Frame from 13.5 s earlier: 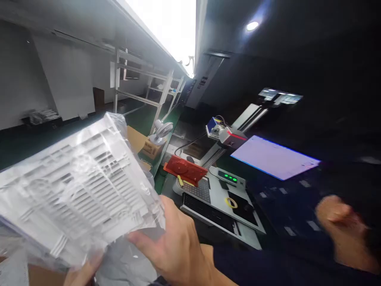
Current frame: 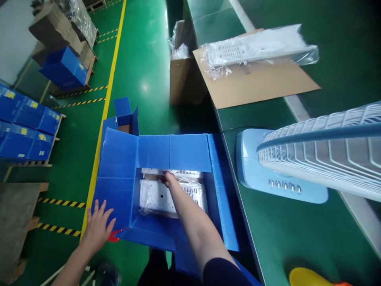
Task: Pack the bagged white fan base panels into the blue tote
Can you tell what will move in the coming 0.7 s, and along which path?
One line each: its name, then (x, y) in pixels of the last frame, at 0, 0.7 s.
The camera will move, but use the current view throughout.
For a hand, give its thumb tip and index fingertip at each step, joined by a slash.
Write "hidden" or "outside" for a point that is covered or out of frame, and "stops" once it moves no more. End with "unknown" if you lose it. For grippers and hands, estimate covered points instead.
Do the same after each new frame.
bagged white fan base panel: (173, 174) (165, 167)
right hand: (163, 167)/(163, 170) (159, 131)/(169, 117)

